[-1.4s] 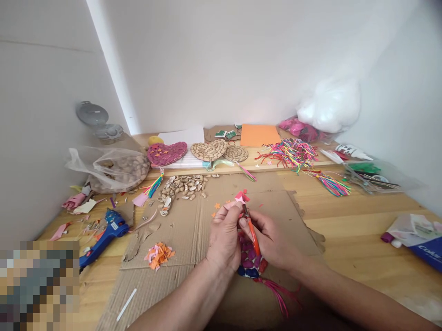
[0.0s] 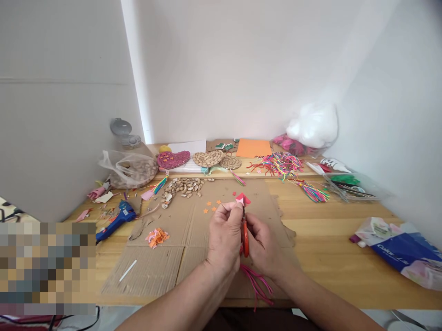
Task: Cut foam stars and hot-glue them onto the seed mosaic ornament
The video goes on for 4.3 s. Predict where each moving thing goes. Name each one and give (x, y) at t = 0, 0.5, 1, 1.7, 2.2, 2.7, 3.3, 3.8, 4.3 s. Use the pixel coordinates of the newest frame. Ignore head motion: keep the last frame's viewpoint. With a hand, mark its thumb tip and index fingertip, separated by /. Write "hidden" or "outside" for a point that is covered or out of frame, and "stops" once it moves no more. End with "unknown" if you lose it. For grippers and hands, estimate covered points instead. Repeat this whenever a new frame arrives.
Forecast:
orange-handled scissors: (245, 227) (249, 227) (249, 225) (250, 224) (250, 224) (247, 219) (241, 214) (238, 212) (237, 208)
pink star with red foam piece: (242, 200) (246, 200) (246, 199) (246, 198) (246, 197) (242, 195) (234, 194) (228, 193) (228, 194)
left hand: (243, 201)/(241, 208) (246, 201)/(245, 208) (248, 199)/(244, 205) (246, 198)/(245, 205) (246, 197)/(246, 203) (243, 196)/(239, 202) (235, 197)/(233, 202) (230, 195)/(229, 200) (230, 196)/(228, 202)
right hand: (237, 227)/(236, 230) (242, 224)/(244, 232) (243, 222)/(243, 230) (243, 219)/(243, 228) (244, 217)/(244, 227) (240, 215)/(244, 226) (233, 209)/(238, 222) (229, 210)/(235, 223) (230, 202)/(236, 218)

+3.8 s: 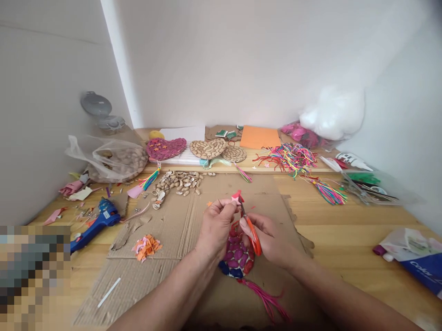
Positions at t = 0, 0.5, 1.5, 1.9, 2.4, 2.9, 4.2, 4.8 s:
orange-handled scissors: (249, 223) (249, 218) (260, 209) (263, 225) (262, 241) stops
pink star with red foam piece: (237, 198) (236, 198) (243, 206) (234, 202) (235, 205) stops
left hand: (239, 201)/(236, 205) (240, 202)/(236, 208) (246, 208)/(242, 212) (240, 205)/(234, 210) (240, 208)/(236, 212) stops
right hand: (238, 221)/(245, 236) (240, 211)/(246, 229) (244, 212)/(247, 215) (251, 229)/(263, 236) (252, 245)/(273, 249) (250, 243)/(266, 252) (247, 242)/(258, 253) (247, 240)/(260, 253)

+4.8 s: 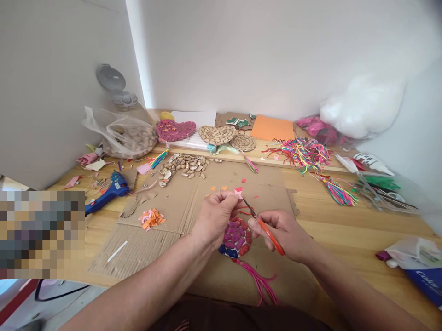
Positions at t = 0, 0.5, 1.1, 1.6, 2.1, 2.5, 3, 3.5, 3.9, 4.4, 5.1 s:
orange-handled scissors: (262, 225) (262, 225) (266, 227) (263, 226) (263, 226) (264, 227) (263, 226) (269, 201) (264, 201) (271, 197) (270, 199)
pink star with red foam piece: (238, 192) (239, 193) (241, 192) (240, 192) (240, 193) (241, 194) (239, 193) (245, 201) (246, 203) (252, 198) (250, 197)
left hand: (244, 194)/(239, 199) (244, 194)/(240, 200) (246, 195)/(241, 200) (244, 195)/(239, 199) (245, 194)/(239, 200) (245, 195)/(240, 200) (244, 195)/(239, 200) (250, 203)/(245, 208) (252, 208)/(244, 212) (254, 200)/(251, 203) (257, 198)/(250, 200)
right hand: (246, 224)/(257, 239) (247, 227)/(261, 238) (249, 227)/(264, 238) (248, 226)/(260, 238) (249, 225)/(261, 239) (248, 226)/(263, 240) (249, 228)/(265, 239) (255, 206)/(253, 207) (249, 208)/(252, 210) (254, 197)/(259, 204) (253, 201)/(256, 202)

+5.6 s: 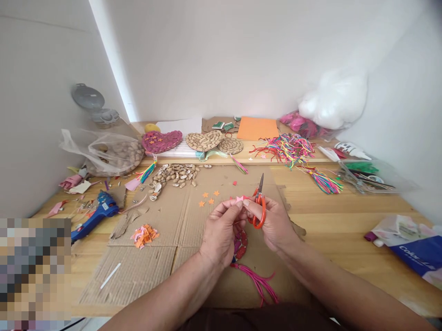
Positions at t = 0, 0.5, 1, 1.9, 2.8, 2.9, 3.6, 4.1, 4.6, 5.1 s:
orange-handled scissors: (259, 200) (258, 200) (261, 195) (259, 197) (258, 198) (258, 198) (259, 199) (259, 201) (256, 209) (246, 216)
pink star with red foam piece: (240, 200) (239, 200) (240, 200) (241, 202) (242, 204) (242, 204) (241, 204) (240, 200) (232, 185) (224, 188)
left hand: (243, 202)/(241, 204) (243, 202)/(242, 203) (240, 201)/(239, 204) (244, 204)/(242, 207) (246, 204)/(242, 208) (246, 204)/(242, 208) (244, 204)/(241, 209) (241, 200)/(240, 205) (233, 184)/(231, 189) (226, 187)/(225, 192)
right hand: (242, 204)/(246, 205) (243, 205)/(245, 203) (246, 197)/(247, 202) (243, 201)/(243, 203) (244, 203)/(246, 206) (243, 203)/(246, 207) (243, 203)/(246, 206) (245, 205)/(247, 209) (242, 209)/(254, 220) (234, 222)/(249, 227)

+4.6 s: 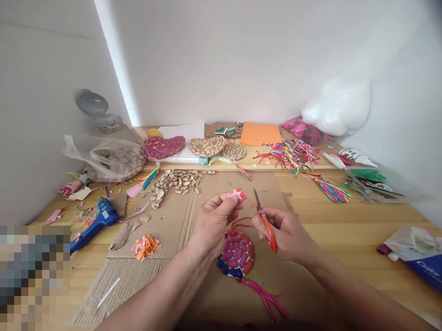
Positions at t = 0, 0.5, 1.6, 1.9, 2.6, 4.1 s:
orange-handled scissors: (264, 220) (253, 227) (249, 226) stops
pink star with red foam piece: (239, 195) (230, 197) (228, 200) stops
left hand: (240, 194)/(238, 199) (232, 196)/(230, 201) (231, 199)/(230, 204) stops
right hand: (250, 220)/(263, 232) (240, 233)/(257, 239) (235, 227)/(249, 239) stops

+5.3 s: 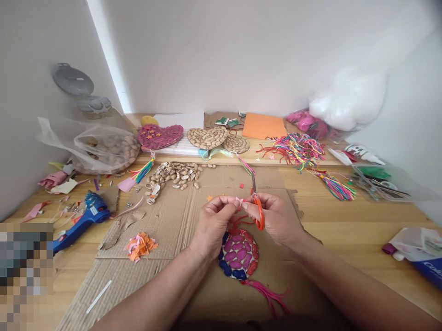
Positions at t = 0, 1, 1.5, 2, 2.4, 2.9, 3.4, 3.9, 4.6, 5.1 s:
orange-handled scissors: (256, 201) (258, 202) (261, 197) (259, 202) (251, 213) (247, 222) (244, 224) stops
pink star with red foam piece: (240, 201) (243, 204) (242, 203) (242, 205) (230, 191) (232, 193) (230, 190) (231, 192) (234, 196) (233, 196)
left hand: (242, 200)/(238, 204) (246, 204)/(241, 208) (243, 204)/(242, 210) (243, 204)/(241, 210) (230, 192)/(229, 194) (231, 195)/(230, 196) (229, 193)/(228, 195) (230, 193)/(229, 196) (234, 198)/(233, 205) (234, 199)/(232, 203)
right hand: (240, 205)/(244, 207) (244, 207)/(248, 211) (246, 206)/(249, 209) (245, 208)/(249, 211) (240, 218)/(251, 225) (233, 225)/(245, 232) (230, 228)/(241, 233) (231, 225)/(242, 233) (233, 218)/(237, 231) (233, 220)/(241, 231)

